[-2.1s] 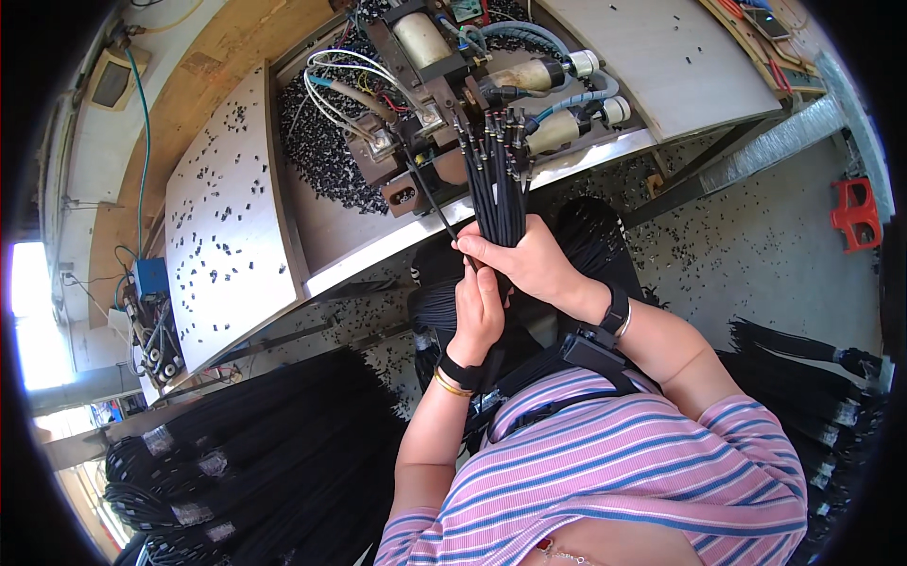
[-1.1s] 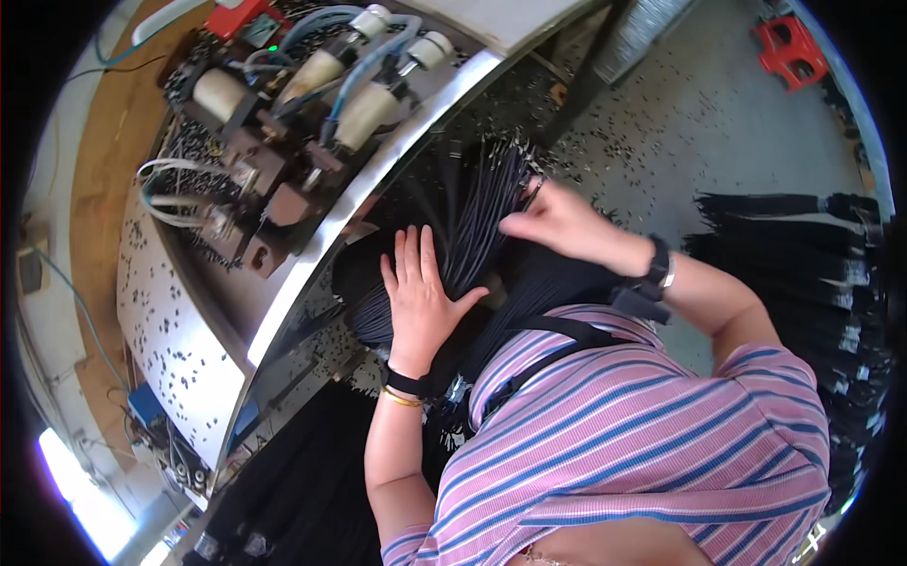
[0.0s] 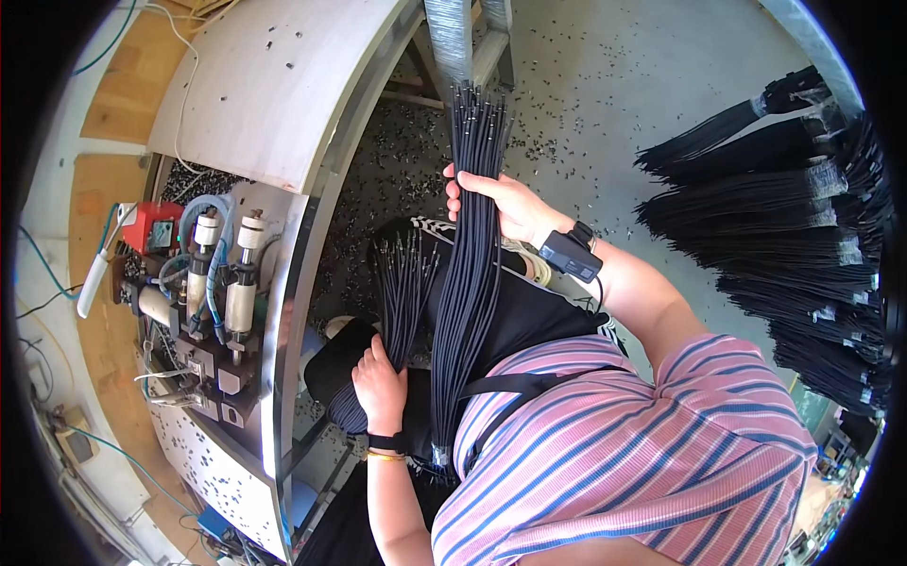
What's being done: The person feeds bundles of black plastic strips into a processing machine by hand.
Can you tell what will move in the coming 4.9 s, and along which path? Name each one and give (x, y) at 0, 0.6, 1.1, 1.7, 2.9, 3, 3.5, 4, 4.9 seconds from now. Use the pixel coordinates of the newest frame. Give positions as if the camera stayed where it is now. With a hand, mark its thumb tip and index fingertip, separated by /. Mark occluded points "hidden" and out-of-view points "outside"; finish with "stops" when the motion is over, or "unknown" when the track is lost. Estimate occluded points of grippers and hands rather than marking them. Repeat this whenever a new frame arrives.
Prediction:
bundle of black plastic strips: (465, 304) (324, 320) (469, 238) (333, 338) (354, 377) (339, 384) (328, 391) (313, 390) (363, 400)
left hand: (401, 369)/(374, 335) (373, 362)/(324, 338) (478, 289)/(487, 258) (435, 352)/(399, 339) (394, 349)/(389, 338) (379, 349)/(374, 338) (349, 361)/(349, 352) (335, 361)/(339, 353) (398, 365)/(397, 363)
right hand: (464, 176)/(446, 174) (488, 179)/(476, 185) (435, 192)/(429, 209) (303, 384)/(301, 375) (378, 352)/(378, 348) (360, 355)/(361, 353) (332, 341)/(339, 349) (318, 343)/(327, 352) (378, 354)/(384, 355)

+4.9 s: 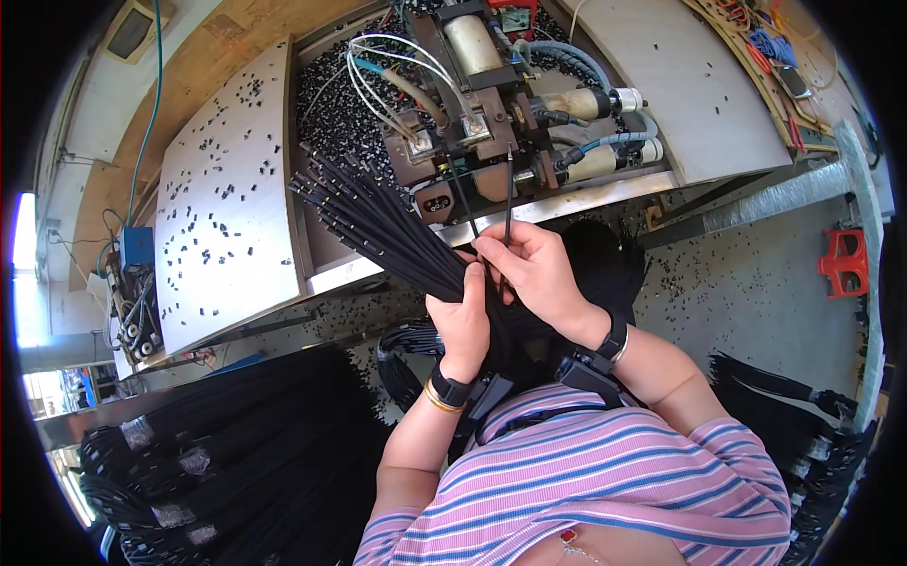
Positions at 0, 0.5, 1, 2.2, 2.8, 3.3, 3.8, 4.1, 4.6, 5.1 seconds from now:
bundle of black plastic strips: (425, 259) (407, 244) (419, 257) (414, 252) (401, 240) (416, 254) (414, 255) (413, 253) (427, 267) (403, 251)
left hand: (476, 264)/(477, 262) (455, 247)/(460, 246) (465, 263)/(468, 253) (462, 260)/(464, 251) (446, 241)/(449, 239) (467, 263)/(469, 258) (465, 266)/(464, 255) (461, 262)/(460, 255) (470, 277)/(468, 263) (446, 260)/(446, 252)
right hand: (483, 243)/(479, 248) (463, 224)/(456, 227) (467, 248)/(466, 245) (463, 243)/(460, 246) (450, 212)/(445, 221) (453, 245)/(453, 249) (463, 236)/(460, 239) (460, 233)/(458, 239) (469, 251)/(468, 248) (446, 218)/(441, 225)

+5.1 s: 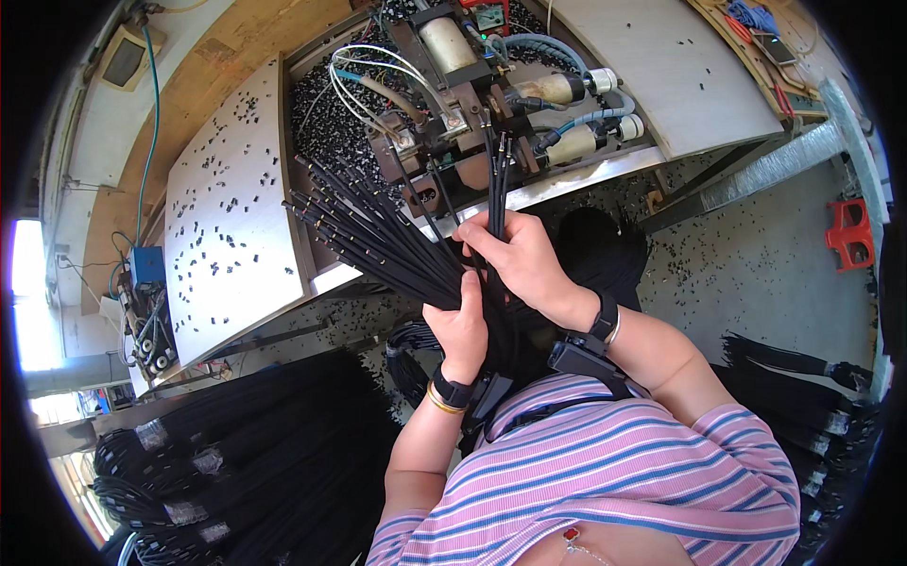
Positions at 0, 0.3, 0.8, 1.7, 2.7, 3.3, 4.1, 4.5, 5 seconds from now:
bundle of black plastic strips: (422, 266) (419, 259) (435, 268) (440, 269) (440, 272) (426, 265) stops
left hand: (466, 272)/(466, 263) (462, 263)/(462, 258) (485, 274)/(480, 261) (487, 279)/(480, 265) (485, 284)/(479, 272) (470, 272)/(467, 263) (475, 266)/(471, 254) (483, 271)/(477, 263) (474, 270)/(469, 261)

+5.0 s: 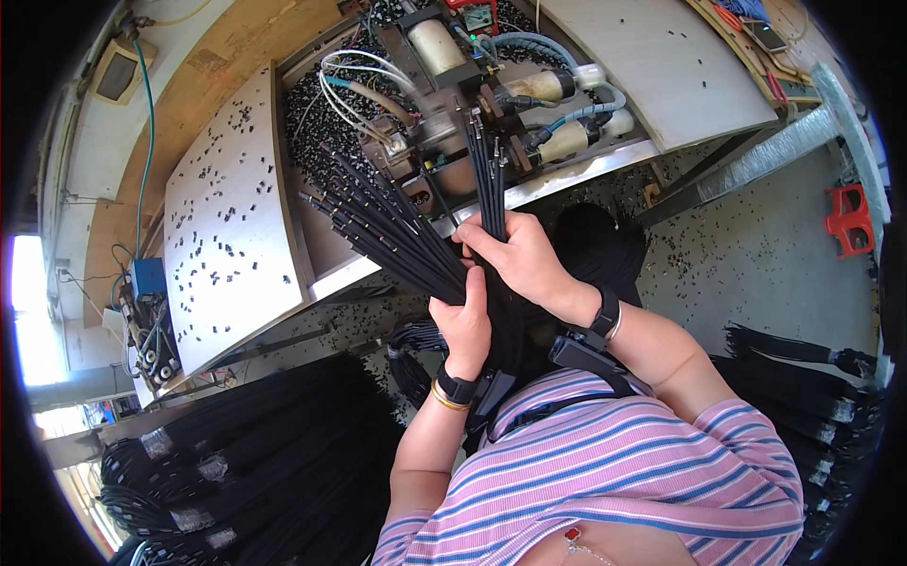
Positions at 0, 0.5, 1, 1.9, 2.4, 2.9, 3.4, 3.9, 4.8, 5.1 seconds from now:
bundle of black plastic strips: (428, 263) (432, 269) (411, 259) (413, 260) (410, 257) (416, 261) (406, 264) (386, 272) (376, 255) (374, 250)
left hand: (474, 270)/(468, 261) (478, 275)/(476, 263) (451, 257)/(450, 247) (454, 258)/(458, 254) (449, 252)/(452, 245) (459, 259)/(461, 257) (453, 256)/(457, 256) (436, 258)/(438, 261) (425, 244)/(431, 247) (418, 238)/(425, 243)
right hand: (462, 230)/(461, 239) (470, 244)/(468, 245) (449, 213)/(447, 224) (458, 226)/(457, 229) (452, 223)/(452, 229) (467, 245)/(465, 241) (473, 267)/(474, 249) (598, 253)/(598, 250) (467, 243)/(460, 247) (458, 233)/(453, 246)

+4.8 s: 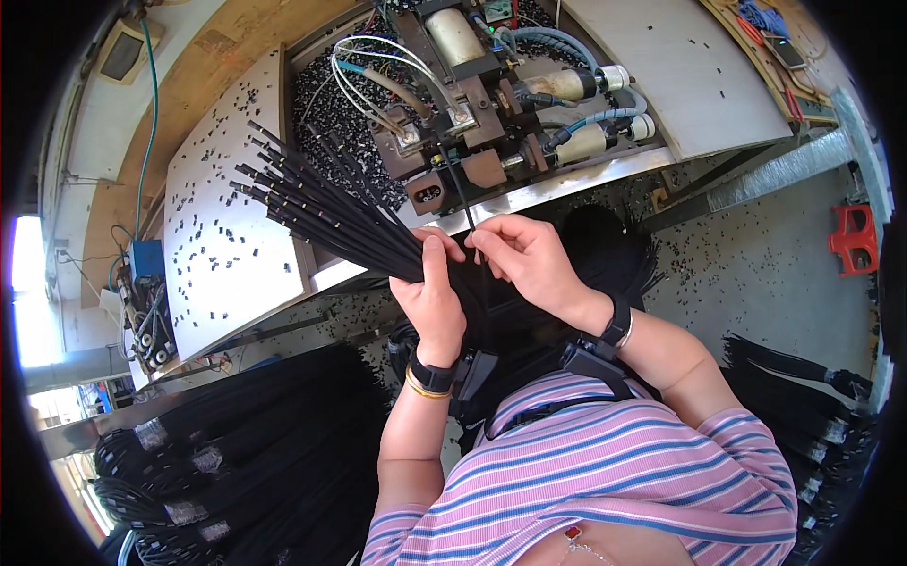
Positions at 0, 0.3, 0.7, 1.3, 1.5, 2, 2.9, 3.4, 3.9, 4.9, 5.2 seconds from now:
bundle of black plastic strips: (383, 248) (381, 243) (385, 243) (428, 261) (425, 259) (407, 256) (421, 256) (415, 249) (433, 263) (441, 260) (442, 267)
left hand: (434, 239)/(440, 243) (428, 233)/(434, 238) (433, 239)/(439, 234) (475, 266)/(481, 256) (470, 261)/(475, 256) (452, 256)/(459, 256) (467, 261)/(476, 255) (462, 251)/(474, 249) (480, 263)/(489, 259) (491, 261)/(495, 250) (492, 271)/(494, 256)
right hand: (477, 241)/(470, 244) (469, 229)/(463, 242) (470, 240)/(470, 251) (491, 275)/(493, 259) (491, 266)/(493, 252) (479, 247)/(476, 248) (483, 235)/(479, 237) (469, 225)/(466, 232) (486, 244)/(482, 244) (476, 244)/(474, 247) (486, 252)/(485, 249)

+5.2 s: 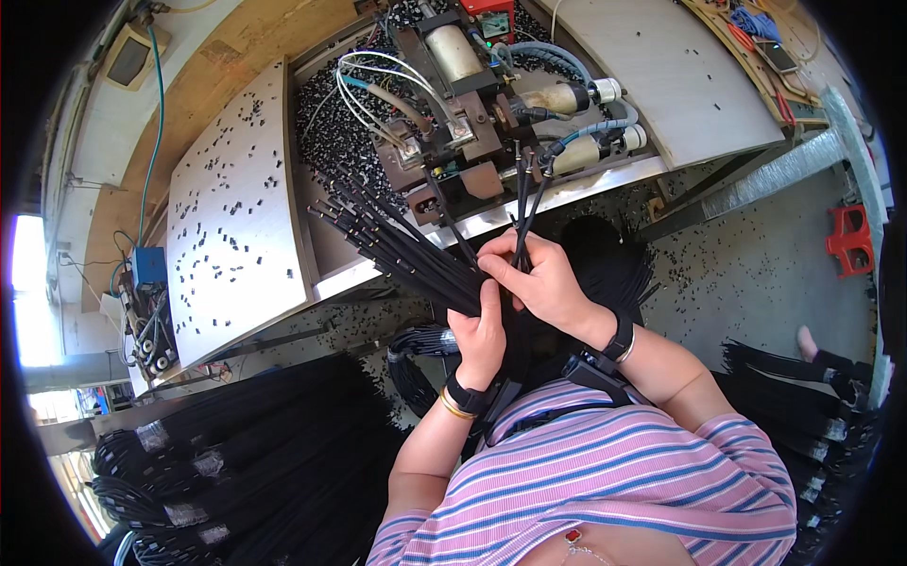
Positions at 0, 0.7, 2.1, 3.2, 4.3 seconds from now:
bundle of black plastic strips: (442, 279) (415, 271) (393, 273) (520, 208) (476, 212)
left hand: (492, 283)/(494, 267) (463, 271)/(469, 262) (444, 265)/(455, 291) (546, 240)/(557, 241) (521, 235)/(521, 250)
right hand: (486, 263)/(485, 260) (489, 272)/(490, 262) (576, 273)/(582, 264) (473, 147)/(480, 144) (474, 110)/(473, 115)

